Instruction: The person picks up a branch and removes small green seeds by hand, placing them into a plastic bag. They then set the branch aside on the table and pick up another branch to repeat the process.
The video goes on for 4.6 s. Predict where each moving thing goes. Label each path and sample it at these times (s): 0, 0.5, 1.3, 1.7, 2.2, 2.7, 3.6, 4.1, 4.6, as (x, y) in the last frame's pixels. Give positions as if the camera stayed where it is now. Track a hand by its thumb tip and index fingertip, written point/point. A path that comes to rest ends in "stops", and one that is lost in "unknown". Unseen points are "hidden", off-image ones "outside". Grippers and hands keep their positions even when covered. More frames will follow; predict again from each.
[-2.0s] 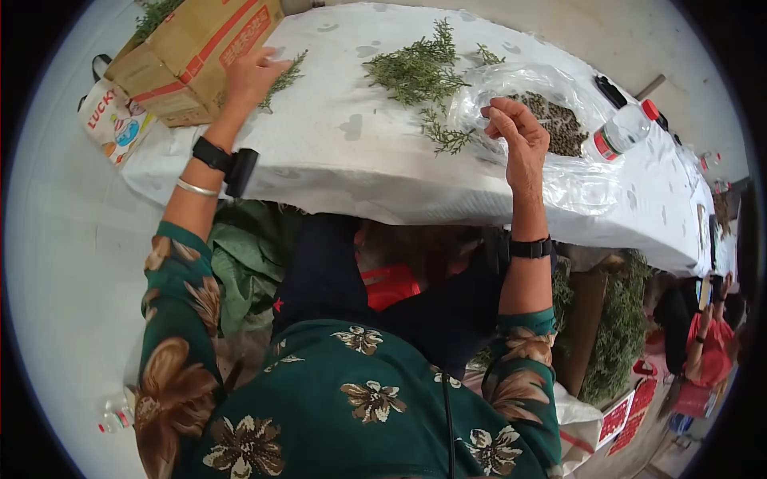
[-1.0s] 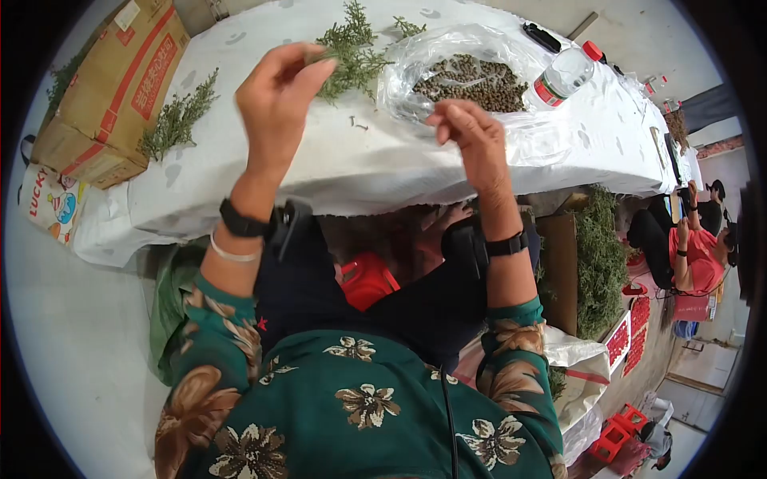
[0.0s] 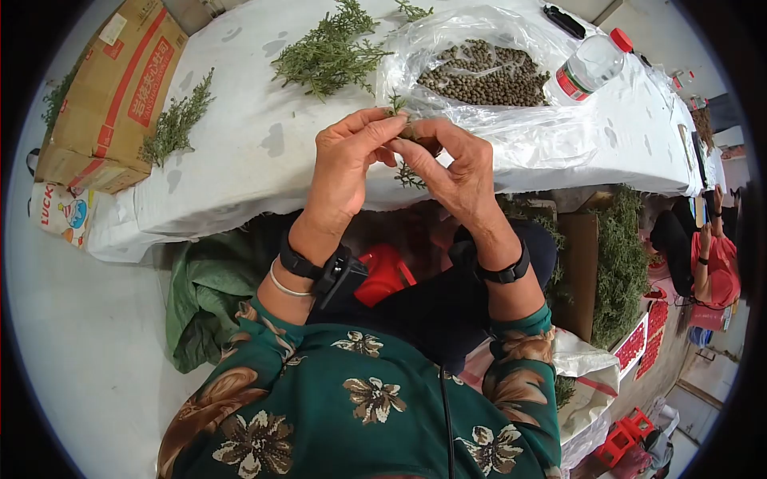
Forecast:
green cypress sprig: (405, 153) (404, 164) (384, 147) (378, 162) (400, 151) (499, 135) (491, 136) (463, 141) (442, 146)
left hand: (393, 121)/(399, 116) (389, 128)/(401, 129) (368, 131)/(381, 126) (375, 126)/(380, 119) (400, 119)/(400, 108) (436, 69)/(446, 65) (436, 71)/(439, 69) (437, 76)/(445, 71) (413, 93)/(425, 86)
right hand: (407, 148)/(407, 142) (425, 116)/(414, 103) (410, 127)/(401, 115) (403, 131)/(398, 123) (429, 121)/(420, 118) (542, 99)/(532, 96) (530, 101)/(520, 95) (496, 95)/(487, 95) (466, 104)/(457, 102)

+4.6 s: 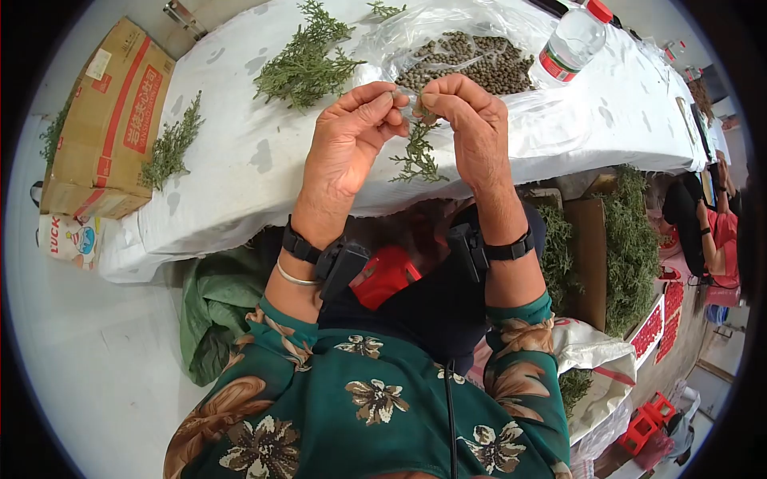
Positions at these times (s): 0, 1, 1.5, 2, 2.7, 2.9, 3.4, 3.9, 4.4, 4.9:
green cypress sprig: (418, 146) (414, 154) stops
left hand: (379, 96)/(391, 87) (371, 105)/(386, 95) (377, 108)/(391, 101) (377, 111)/(389, 102) (378, 112)/(391, 104) (381, 113)/(391, 104) (382, 115)/(390, 107) (384, 117)/(389, 107) (376, 117)/(384, 107) (374, 120)/(384, 110)
right hand: (435, 99)/(426, 98) (410, 110)/(405, 112) (409, 116)/(406, 115) (409, 116)/(406, 115) (411, 118)/(408, 116) (411, 118)/(409, 117) (409, 120)/(407, 119) (406, 121)/(405, 119) stops

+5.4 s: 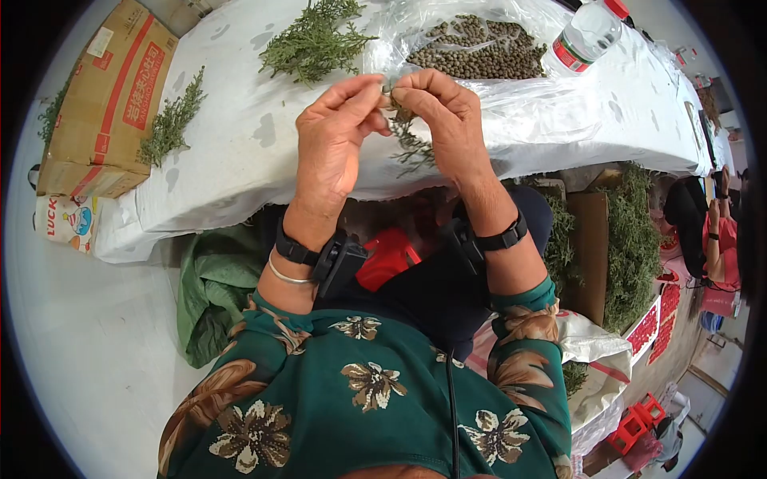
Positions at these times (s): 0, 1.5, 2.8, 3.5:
green cypress sprig: (409, 137) (165, 122) stops
green cypress sprig: hidden (326, 45) (422, 10) (366, 108)
left hand: (369, 91)/(378, 80) (303, 51)/(292, 33) (298, 63)/(288, 32) (342, 90)/(349, 74)
right hand: (404, 93)/(399, 96) (415, 94)/(406, 85) (463, 46)/(457, 40) (397, 127)/(389, 127)

